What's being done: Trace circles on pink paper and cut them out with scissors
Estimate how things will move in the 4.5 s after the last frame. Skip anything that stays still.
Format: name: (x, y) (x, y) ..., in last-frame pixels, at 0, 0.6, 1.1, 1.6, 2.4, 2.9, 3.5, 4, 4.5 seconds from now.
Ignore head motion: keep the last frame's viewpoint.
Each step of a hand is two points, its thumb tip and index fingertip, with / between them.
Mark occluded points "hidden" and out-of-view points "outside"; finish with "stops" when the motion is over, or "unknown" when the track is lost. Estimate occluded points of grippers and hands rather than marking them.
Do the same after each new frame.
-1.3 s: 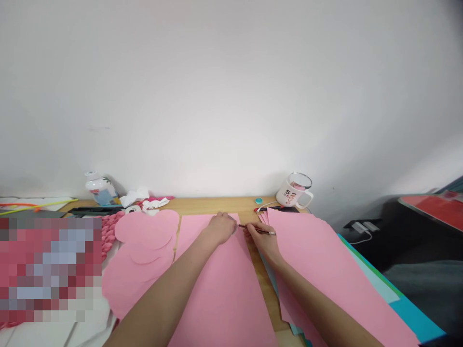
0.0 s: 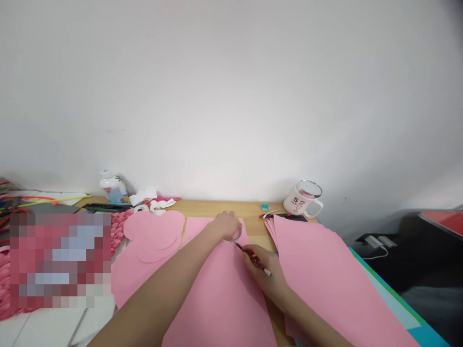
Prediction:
dark red pencil: (253, 258) (222, 264) (226, 264) (269, 217) (213, 214) (221, 202) (248, 208) (248, 212) (248, 213)
clear round lid: (232, 229) (232, 230) (232, 230) (230, 228) (229, 229) (228, 229) (228, 228) (232, 250) (235, 261)
left hand: (231, 238)/(240, 231) (230, 240)/(239, 230) (231, 238)/(240, 231) (239, 240)/(238, 232) (240, 244)/(237, 236) (236, 253)/(241, 227) (232, 244)/(240, 228) (228, 277)/(233, 259) (228, 294)/(239, 270)
right hand: (247, 255)/(241, 253) (230, 259)/(218, 261) (237, 269)/(223, 267) (259, 218)/(255, 216) (217, 220)/(210, 220) (216, 206)/(215, 205) (243, 208)/(241, 209) (244, 213)/(246, 217) (243, 212)/(244, 217)

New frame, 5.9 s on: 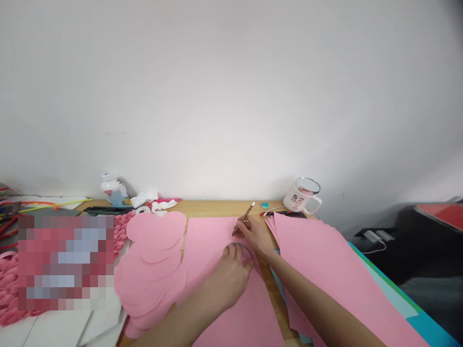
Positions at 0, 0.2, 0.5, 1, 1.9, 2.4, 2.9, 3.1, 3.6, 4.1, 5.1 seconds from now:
dark red pencil: (244, 218) (240, 220) (235, 222) (265, 234) (279, 265) (276, 300) (246, 322) (246, 319) (282, 303) (220, 236) (235, 219)
left hand: (235, 283)/(245, 265) (237, 282)/(246, 263) (238, 281)/(246, 262) (232, 277)/(249, 262) (232, 274)/(246, 267) (235, 270)/(246, 268) (234, 270)/(246, 270) (235, 269)/(245, 270) (238, 267)/(246, 270) (245, 283)/(258, 259) (242, 288)/(249, 257)
right hand: (237, 222)/(238, 223) (235, 224)/(235, 223) (232, 227)/(230, 224) (258, 235)/(259, 235) (268, 263)/(263, 261) (268, 292)/(258, 286) (242, 312)/(228, 294) (245, 310)/(229, 293) (275, 296)/(263, 284) (221, 241)/(218, 245) (232, 224)/(234, 224)

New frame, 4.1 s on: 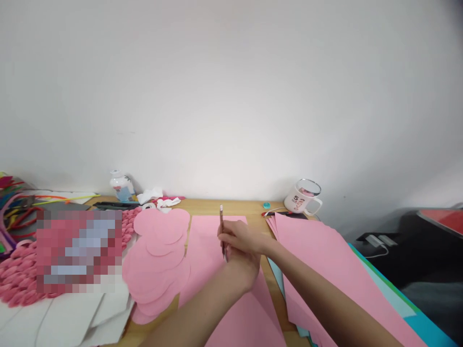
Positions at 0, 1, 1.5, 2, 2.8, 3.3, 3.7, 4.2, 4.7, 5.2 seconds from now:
dark red pencil: (222, 231) (237, 217) (242, 214) (242, 216) (241, 216) (221, 208) (199, 219) (212, 216) (238, 227) (242, 248)
clear round lid: (238, 255) (238, 252) (241, 249) (212, 254) (206, 249) stops
left hand: (245, 278)/(258, 256) (243, 282)/(250, 254) (240, 275)/(249, 253) (207, 276)/(217, 266) (202, 267)/(213, 251) (201, 271)/(215, 249) (205, 262)/(216, 247) (198, 271)/(215, 250) (198, 263)/(214, 255) (209, 260)/(217, 252)
right hand: (224, 236)/(221, 240) (233, 222)/(236, 222) (235, 218)/(235, 218) (236, 217)/(235, 216) (238, 218)/(240, 226) (216, 210)/(219, 215) (193, 221)/(198, 223) (206, 219)/(210, 220) (231, 226)/(234, 230) (236, 247)/(232, 249)

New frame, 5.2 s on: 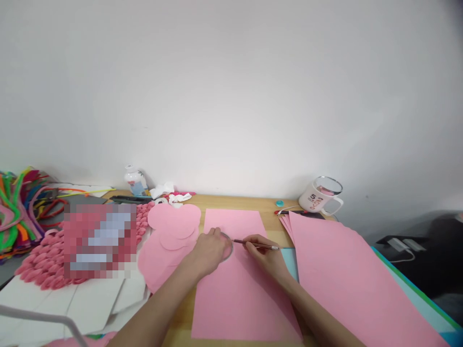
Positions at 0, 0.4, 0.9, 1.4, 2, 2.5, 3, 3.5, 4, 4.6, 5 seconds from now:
dark red pencil: (255, 245) (254, 271) (231, 295) (251, 282) (215, 291) (251, 278) (220, 210) (197, 231) (208, 213) (271, 229) (263, 265)
clear round lid: (219, 247) (220, 247) (220, 248) (219, 246) (219, 248) (220, 248) (219, 245) (218, 249) (219, 246) (218, 234) (220, 239)
single pink paper sheet: (239, 262) (239, 262) (239, 262) (239, 262) (239, 262) (239, 262) (239, 262) (239, 262) (239, 262) (238, 247) (237, 237)
left hand: (221, 255)/(229, 248) (216, 253)/(226, 251) (220, 255)/(228, 247) (221, 255)/(228, 247) (217, 257)/(230, 244) (220, 255)/(228, 248) (222, 263)/(231, 242) (222, 273)/(229, 254) (224, 278)/(231, 241) (219, 249)/(227, 238) (213, 257)/(225, 250)
right hand: (249, 244)/(245, 246) (249, 269)/(242, 267) (228, 291)/(219, 286) (248, 280)/(240, 277) (214, 280)/(205, 277) (244, 273)/(237, 273) (217, 215)/(216, 212) (200, 237)/(195, 234) (209, 219)/(205, 214) (262, 231)/(261, 234) (265, 269)/(255, 268)

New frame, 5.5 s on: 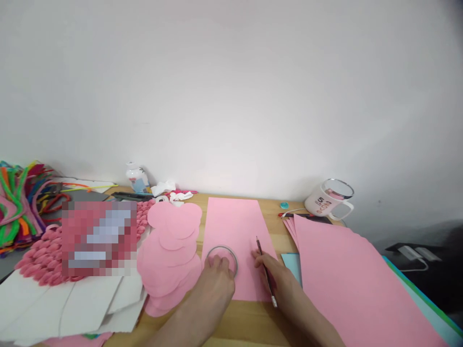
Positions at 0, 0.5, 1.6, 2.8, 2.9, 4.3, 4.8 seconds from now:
dark red pencil: (265, 271) (265, 268) (252, 232) (221, 225) (224, 223) (261, 292) (232, 328)
left hand: (223, 277)/(225, 277) (220, 281)/(232, 268) (224, 283)/(237, 267) (223, 277)/(233, 255) (222, 276)/(233, 255) (220, 272)/(229, 271) (218, 273)/(227, 269)
right hand: (269, 278)/(256, 272) (270, 274)/(258, 272) (247, 226)/(240, 236) (215, 225)/(220, 239) (218, 223)/(224, 238) (249, 277)/(249, 287) (223, 319)/(217, 312)

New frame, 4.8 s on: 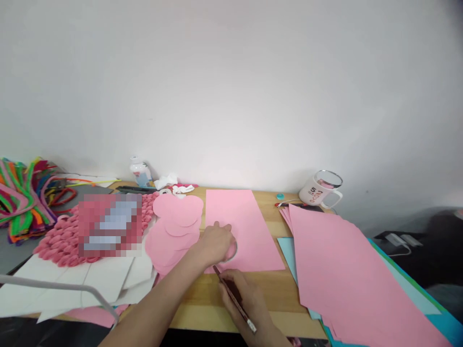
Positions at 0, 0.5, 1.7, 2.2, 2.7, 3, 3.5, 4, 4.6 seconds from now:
dark red pencil: (234, 297) (255, 291) (229, 300) (243, 206) (201, 230) (202, 222) (249, 205) (266, 214) (268, 214)
clear round lid: (224, 248) (224, 247) (223, 247) (222, 246) (223, 253) (222, 252) (222, 245) (239, 245) (256, 244)
left hand: (220, 255)/(228, 252) (223, 253)/(229, 248) (221, 254)/(231, 246) (226, 262)/(236, 242) (242, 254)/(239, 243) (230, 256)/(235, 240) (223, 264)/(234, 244) (241, 267)/(250, 246) (265, 264)/(267, 243)
right hand: (225, 290)/(220, 285) (245, 283)/(239, 284) (228, 283)/(222, 286) (238, 209)/(238, 210) (203, 236)/(198, 235) (204, 228)/(202, 226) (243, 208)/(244, 211) (262, 211)/(261, 220) (265, 210)/(262, 219)

